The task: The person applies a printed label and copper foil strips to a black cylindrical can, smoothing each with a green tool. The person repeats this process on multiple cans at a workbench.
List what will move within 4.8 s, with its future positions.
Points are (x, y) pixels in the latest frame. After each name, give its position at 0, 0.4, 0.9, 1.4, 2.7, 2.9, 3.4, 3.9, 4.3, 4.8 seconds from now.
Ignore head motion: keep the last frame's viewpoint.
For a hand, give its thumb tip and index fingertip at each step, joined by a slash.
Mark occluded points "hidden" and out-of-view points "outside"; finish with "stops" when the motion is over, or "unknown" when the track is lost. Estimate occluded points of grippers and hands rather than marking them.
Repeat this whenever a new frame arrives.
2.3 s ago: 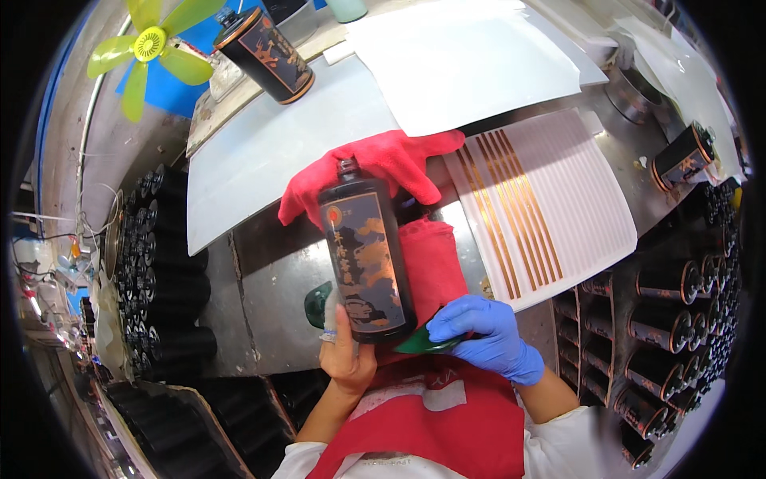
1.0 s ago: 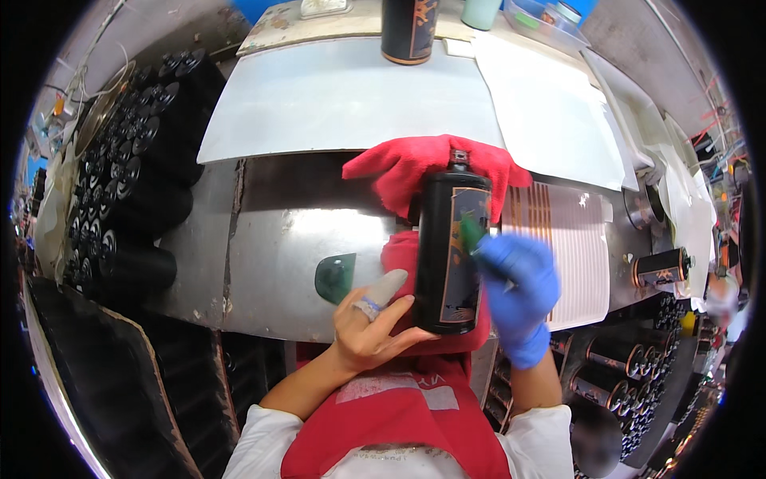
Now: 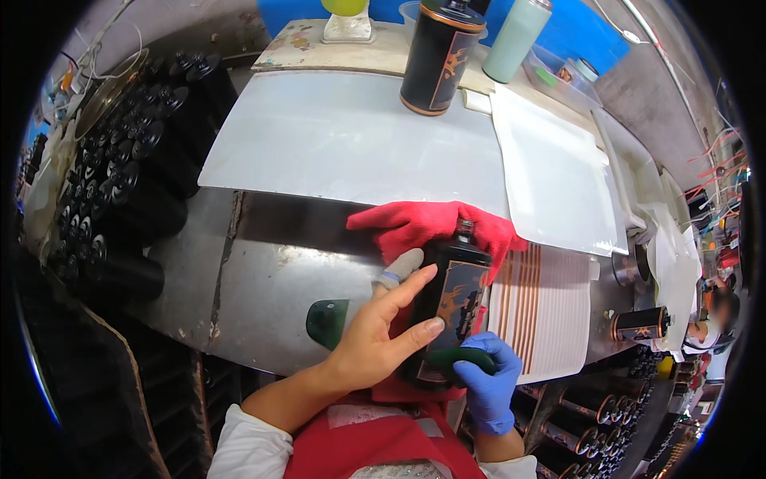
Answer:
black bottle with printed label: (448, 305) (461, 313) (462, 314) (459, 312) (440, 312) (436, 311) (451, 308) (466, 311) (455, 306) (437, 316)
green scraper tool: (461, 359) (452, 361) (449, 359) (450, 360) (484, 250) (505, 274) (502, 259) (523, 282) (441, 299) (445, 275)
left hand: (437, 324)/(435, 270) (451, 319)/(443, 271) (448, 287)/(434, 259) (431, 251)/(415, 241) (444, 252)/(426, 239) (453, 265)/(432, 236) (456, 266)/(423, 233) (446, 266)/(424, 232) (424, 262)/(413, 234) (381, 262)/(383, 240)
right hand: (455, 366)/(469, 353) (443, 366)/(456, 352) (441, 364)/(452, 351) (442, 365)/(453, 350) (493, 258)/(492, 229) (503, 283)/(511, 256) (506, 265)/(514, 254) (512, 289)/(522, 279) (447, 322)/(448, 298) (456, 308)/(443, 284)

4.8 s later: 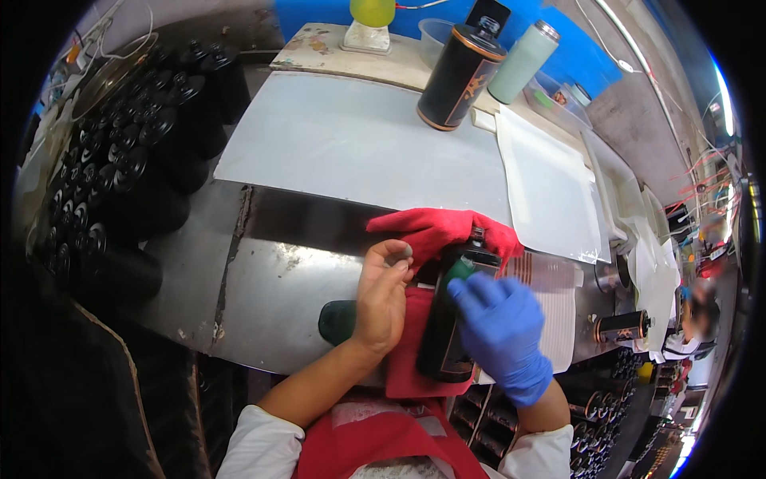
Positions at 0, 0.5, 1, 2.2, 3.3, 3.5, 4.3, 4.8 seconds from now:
green scraper tool: (461, 275) (425, 382) (455, 395) (515, 426) (607, 394) (585, 350) (558, 318) (555, 319)
copper foil strip: (530, 269) (530, 269) (530, 269) (533, 346) (556, 371) (520, 317) (507, 267) (506, 268)
left hand: (399, 265)/(399, 244) (340, 297)/(342, 280) (420, 415)/(417, 319) (417, 365)/(414, 303) (522, 384)/(514, 380) (453, 316)/(452, 317) (453, 255)/(449, 254) (450, 254)/(442, 250)
right hand: (470, 305)/(460, 284) (437, 368)/(425, 364) (464, 399)/(470, 397) (524, 396)/(519, 386) (591, 363)/(598, 357) (576, 317)/(579, 316) (555, 282)/(553, 287) (551, 285)/(549, 289)

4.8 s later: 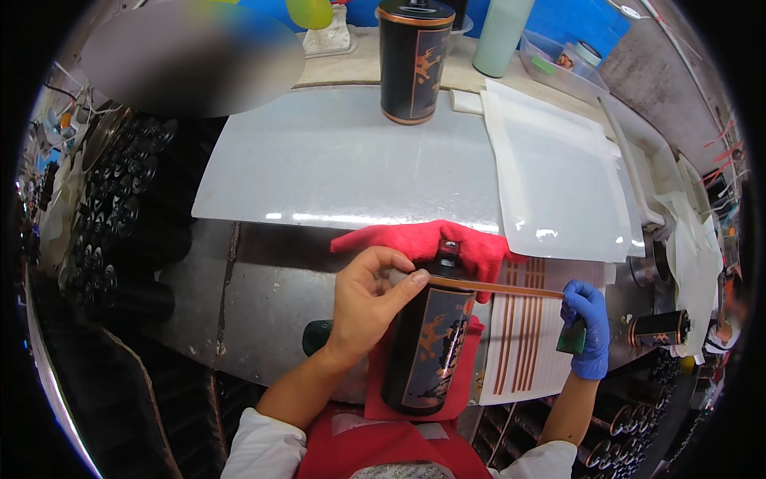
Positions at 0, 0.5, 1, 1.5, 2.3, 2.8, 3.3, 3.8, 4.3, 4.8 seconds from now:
green scraper tool: (572, 336) (567, 336) (568, 331) (568, 328) (559, 339) (550, 345) (540, 352) (530, 347) (522, 343) (516, 339)
copper foil strip: (493, 287) (488, 289) (492, 285) (487, 281) (463, 287) (443, 283) (444, 284) (438, 282) (439, 282) (450, 280)
left hand: (419, 275)/(411, 269) (416, 271)/(402, 271) (448, 348)/(408, 278) (461, 361)/(492, 311) (432, 398)/(455, 380) (405, 404)/(413, 377) (422, 398)/(445, 380) (423, 420)/(417, 377) (413, 398)/(433, 380) (420, 301)/(386, 238)
right hand: (569, 295)/(567, 300) (562, 295)/(562, 300) (563, 290)/(561, 292) (562, 286)/(561, 288) (542, 295)/(546, 301) (504, 292)/(509, 295) (508, 299)/(510, 299) (474, 288)/(479, 290) (476, 286)/(480, 288) (526, 275)/(507, 286)

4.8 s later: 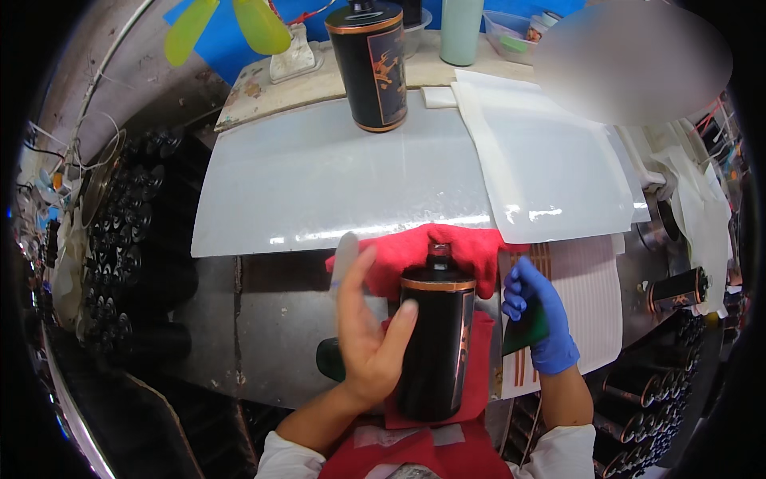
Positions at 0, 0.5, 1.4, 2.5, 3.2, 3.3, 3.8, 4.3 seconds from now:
green scraper tool: (525, 329) (524, 316) (497, 299) (496, 302) (480, 300) (490, 299) (578, 371) (535, 403)
copper foil strip: (437, 285) (436, 277) (434, 273) (432, 274) (425, 271) (430, 270) (427, 265) (427, 258)
copper foil strip: (547, 255) (547, 255) (547, 255) (547, 255) (547, 255) (547, 255) (547, 255) (552, 312)
left hand: (416, 308)/(371, 252) (466, 293)/(398, 221) (437, 417)/(389, 351) (435, 429)/(407, 373) (432, 401)/(407, 362) (430, 402)/(400, 355) (433, 412)/(394, 343) (424, 408)/(393, 343)
right hand: (526, 262)/(509, 276) (523, 307)/(527, 271) (497, 283)/(509, 257) (495, 291)/(509, 264) (484, 288)/(494, 261) (492, 285)/(499, 262) (596, 342)/(585, 359) (547, 375)/(548, 373)

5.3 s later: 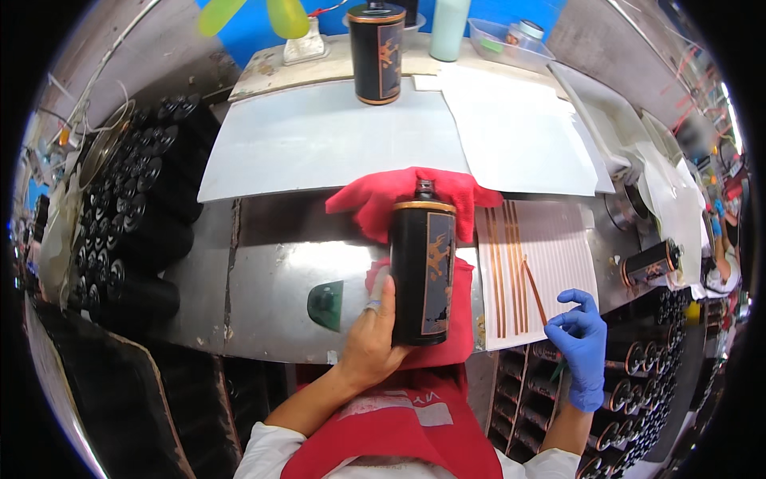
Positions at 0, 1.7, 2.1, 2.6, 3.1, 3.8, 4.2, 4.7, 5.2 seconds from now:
green scraper tool: hidden (554, 358) (550, 357) (552, 355) (555, 353) (548, 353) (544, 353) (545, 352) (534, 352)
copper foil strip: (535, 291) (469, 333) (472, 333) (477, 334) (481, 332) (478, 334) (471, 334) (474, 332) (460, 334)
left hand: (422, 335)/(384, 278) (402, 345)/(393, 335) (411, 343)/(390, 325) (414, 341)/(391, 316) (425, 344)/(400, 310) (421, 342)/(394, 302) (411, 343)/(389, 300) (426, 342)/(399, 294) (425, 347)/(403, 287)
right hand: (550, 331)/(553, 325) (544, 324)/(544, 326) (538, 323)/(537, 324) (543, 321)/(543, 322) (547, 320)/(548, 319) (537, 321)/(536, 322) (531, 316)/(531, 318) (533, 318)/(532, 320) (521, 317)/(520, 319)

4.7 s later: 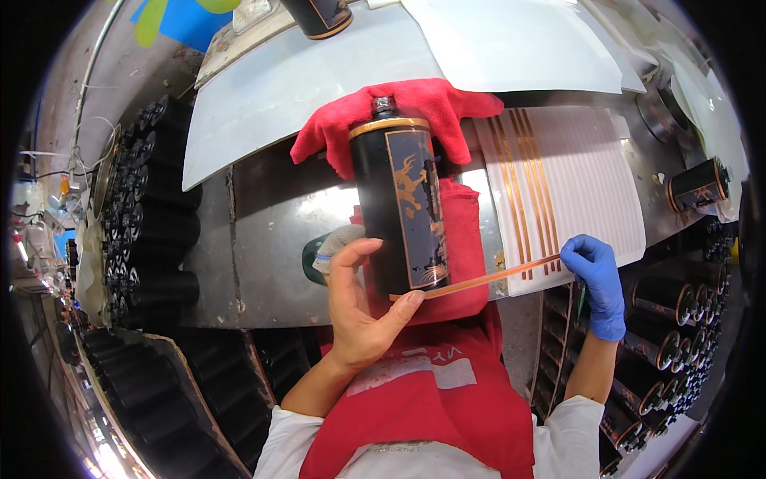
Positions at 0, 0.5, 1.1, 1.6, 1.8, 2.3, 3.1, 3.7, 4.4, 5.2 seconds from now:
green scraper tool: (580, 299) (568, 298) (560, 310) (583, 320) (580, 314) (540, 309) (529, 315) (530, 314) (530, 314) (518, 313)
copper foil strip: (479, 280) (470, 280) (454, 290) (462, 295) (461, 293) (440, 297) (435, 299) (440, 299) (433, 299) (429, 301)
left hand: (416, 298)/(373, 243) (411, 306)/(367, 235) (417, 298)/(355, 223) (442, 308)/(395, 213) (419, 297)/(392, 216) (434, 308)/(377, 221) (425, 298)/(397, 219) (413, 292)/(400, 220) (422, 300)/(403, 218) (435, 293)/(416, 224)
right hand: (564, 255)/(563, 257) (549, 254)/(549, 256) (538, 267)/(539, 267) (566, 277)/(569, 275) (560, 272)/(564, 271) (520, 268)/(522, 267) (501, 274)/(503, 273) (522, 285)/(528, 283) (501, 273)/(504, 271) (484, 274)/(490, 274)

